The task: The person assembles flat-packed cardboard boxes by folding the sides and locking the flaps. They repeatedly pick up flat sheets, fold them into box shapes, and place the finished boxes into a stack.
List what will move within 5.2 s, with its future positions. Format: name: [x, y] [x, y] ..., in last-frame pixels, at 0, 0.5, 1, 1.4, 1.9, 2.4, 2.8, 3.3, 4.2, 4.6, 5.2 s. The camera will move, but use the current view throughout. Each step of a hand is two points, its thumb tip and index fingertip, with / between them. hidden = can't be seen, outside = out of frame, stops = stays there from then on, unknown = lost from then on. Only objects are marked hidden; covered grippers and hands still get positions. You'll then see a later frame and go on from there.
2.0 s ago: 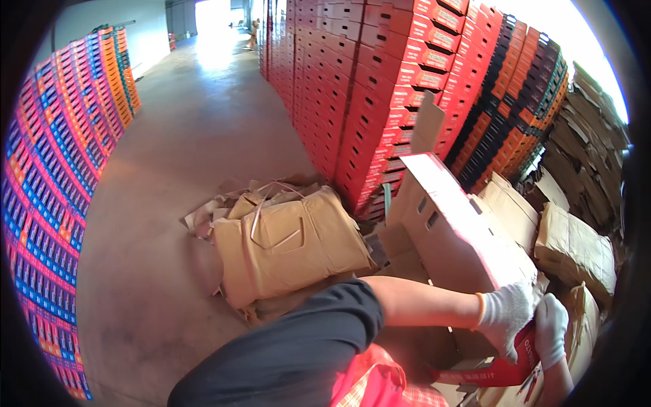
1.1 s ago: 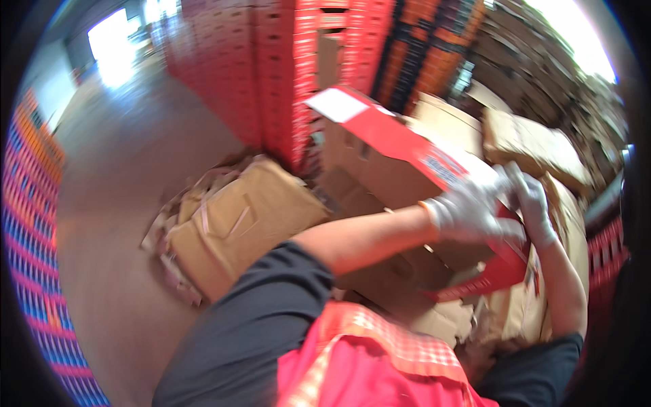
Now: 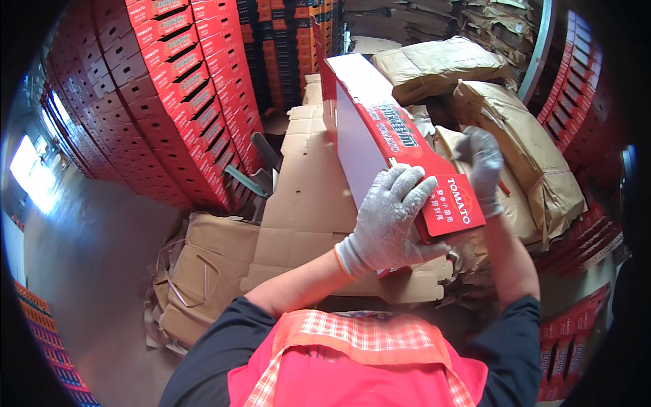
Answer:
red cardboard tomato box: [392, 158] [370, 149] [340, 163] [335, 196] [371, 206] [364, 232] [366, 210] [395, 162] [343, 180] [334, 182] [392, 174]
left hand: [438, 243]/[430, 174] [449, 252]/[396, 173] [397, 257]/[338, 191] [270, 252]/[274, 229] [318, 262]/[311, 243] [293, 323]/[313, 296] [303, 231]/[299, 210] [351, 249]/[365, 248] [419, 219]/[400, 163] [404, 130]/[388, 87] [360, 268]/[390, 188]
right hand: [468, 144]/[460, 138] [397, 181]/[405, 174] [322, 112]/[331, 125] [407, 177]/[405, 174] [416, 263]/[410, 232] [430, 330]/[405, 306] [418, 240]/[432, 214] [450, 160]/[433, 119] [434, 150]/[443, 154] [387, 151]/[388, 132] [407, 213]/[399, 212]

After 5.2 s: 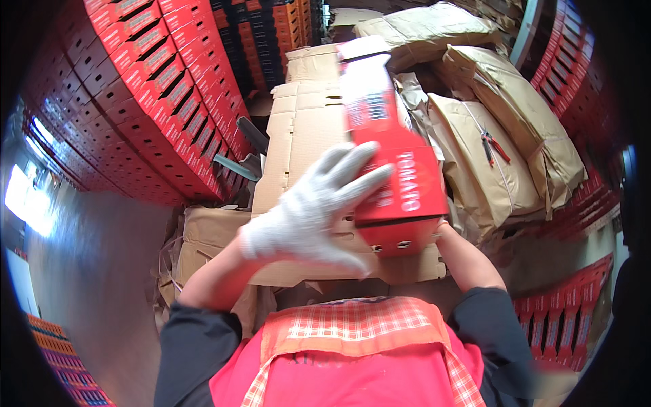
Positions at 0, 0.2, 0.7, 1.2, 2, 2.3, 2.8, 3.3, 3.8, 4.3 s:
red cardboard tomato box: [387, 148] [423, 144] [404, 128] [326, 143] [486, 306] [472, 326] [444, 293] hidden hidden hidden
red cardboard tomato box: [310, 153] [310, 153] [310, 153] [310, 153] [310, 153] [310, 153] [366, 169] [352, 164] [344, 185] [344, 194]
left hand: [363, 258]/[388, 169] [444, 226]/[464, 151] [466, 234]/[407, 138] [323, 238]/[309, 199] [273, 215]/[260, 192] [254, 204]/[238, 193] [255, 179]/[240, 180] [287, 190]/[285, 179] [251, 236]/[267, 220] [303, 228]/[290, 227]
right hand: [406, 188]/[397, 187] [466, 141]/[455, 133] [425, 157]/[431, 151] [300, 166]/[291, 139] [447, 342]/[491, 317] [446, 332]/[475, 322] [419, 205]/[432, 196] [405, 198]/[403, 185] [446, 193]/[434, 181] [409, 238]/[405, 228]

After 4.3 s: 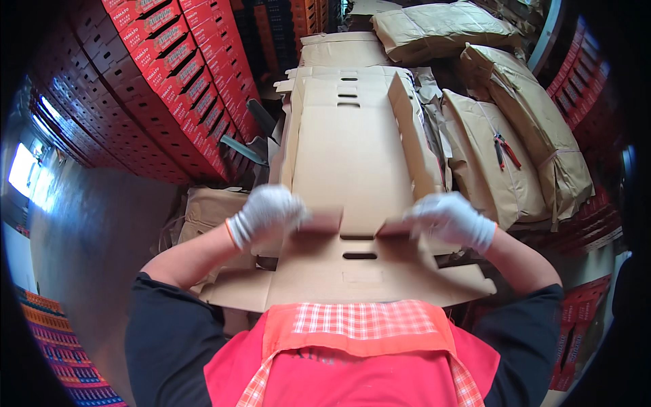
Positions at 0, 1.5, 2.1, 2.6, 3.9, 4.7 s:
red cardboard tomato box: [354, 183] [307, 145] [322, 148] [323, 153] [395, 108] [391, 105]
left hand: [306, 216]/[293, 213] [394, 203]/[371, 139] [418, 167]/[387, 107] [417, 185]/[387, 126] [465, 194]/[421, 104] [418, 203]/[367, 130]
right hand: [414, 235]/[410, 224] [370, 78]/[383, 60] [412, 77]/[428, 88] [389, 86]/[396, 89] [428, 145]/[433, 113] [343, 25]/[347, 20]

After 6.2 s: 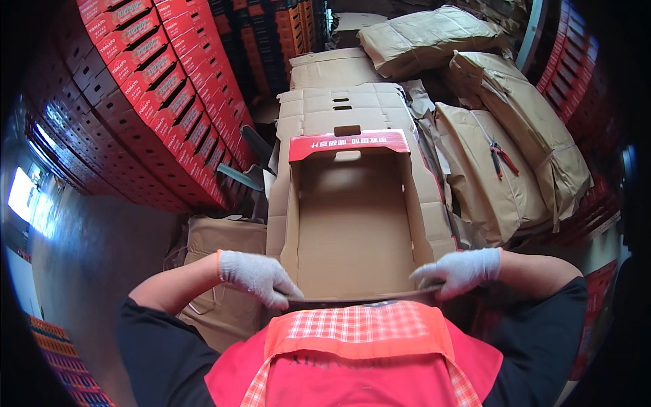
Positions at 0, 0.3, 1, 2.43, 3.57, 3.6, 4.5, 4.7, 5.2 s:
red cardboard tomato box: [351, 224] [356, 195] [333, 188] [331, 187] [427, 149] [427, 147] [321, 192] [390, 206] [479, 330]
left hand: [277, 313]/[303, 300] [293, 226]/[284, 202] [375, 272]/[377, 271] [358, 135]/[341, 86] [473, 247]/[414, 156] [472, 250]/[406, 155] [261, 262]/[252, 241] [274, 271]/[282, 244] [374, 344]/[381, 341]
right hand: [437, 305]/[413, 279] [410, 226]/[423, 191] [353, 173]/[339, 138] [367, 167]/[353, 130] [433, 185]/[448, 172] [431, 185]/[447, 173] [340, 262]/[334, 226] [382, 298]/[394, 266] [445, 346]/[469, 342]

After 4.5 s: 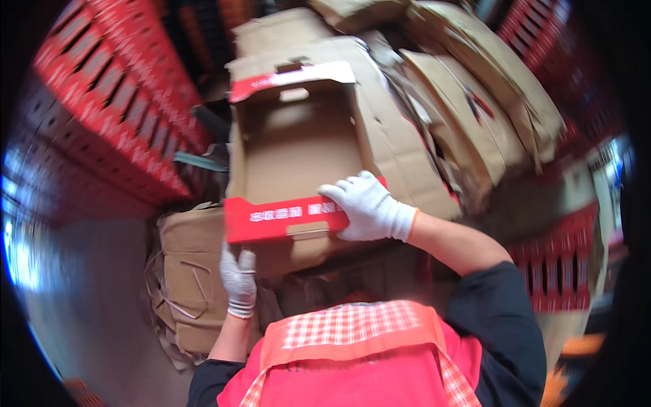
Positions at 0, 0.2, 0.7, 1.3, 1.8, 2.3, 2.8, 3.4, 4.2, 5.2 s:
red cardboard tomato box: [300, 158] [378, 160] [478, 273] [449, 259] [442, 268] [441, 267] [440, 269] [477, 251] hidden hidden
red cardboard tomato box: [392, 153] [392, 153] [392, 153] [392, 153] [392, 153] [392, 153] [392, 153] [392, 153] [392, 153] [340, 145]
left hand: [250, 250]/[233, 228] [271, 259]/[270, 225] [379, 306]/[385, 301] [412, 269]/[413, 267] [398, 293]/[405, 289] [397, 291]/[400, 290] [397, 296]/[401, 296] [435, 294]/[437, 286] [261, 155]/[231, 145] [308, 155]/[287, 143]
right hand: [338, 230]/[325, 192] [392, 260]/[401, 224] [450, 294]/[472, 286] [426, 279]/[439, 275] [417, 297]/[429, 288] [417, 295]/[424, 288] [413, 297]/[421, 292] [430, 280]/[426, 275] [371, 123]/[379, 107] [346, 166]/[352, 136]

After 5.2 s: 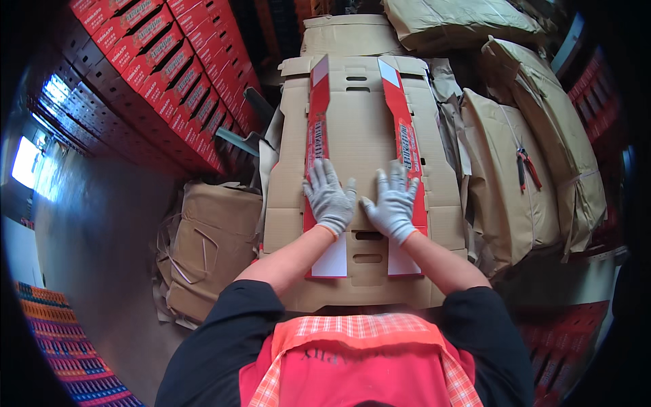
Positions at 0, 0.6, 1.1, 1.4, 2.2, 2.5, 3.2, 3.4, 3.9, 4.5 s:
red cardboard tomato box: [361, 178] [364, 176] [364, 222] [362, 176] [309, 200] [317, 194] [312, 175] [313, 181] [353, 150] [424, 131]
left hand: [334, 174]/[315, 156] [312, 202]/[302, 200] [322, 319]/[309, 306] [297, 214]/[279, 182] [378, 291]/[372, 262] [446, 228]/[412, 143] [440, 231]/[406, 140] [338, 92]/[332, 28] [313, 297]/[266, 219] [481, 249]/[418, 146]
right hand: [369, 195]/[384, 167] [436, 207]/[436, 193] [437, 307]/[425, 298] [420, 205]/[431, 165] [354, 152]/[353, 87] [435, 104]/[451, 62] [409, 103]/[410, 105] [376, 174]/[365, 109] [425, 173]/[418, 176] [434, 187]/[451, 142]

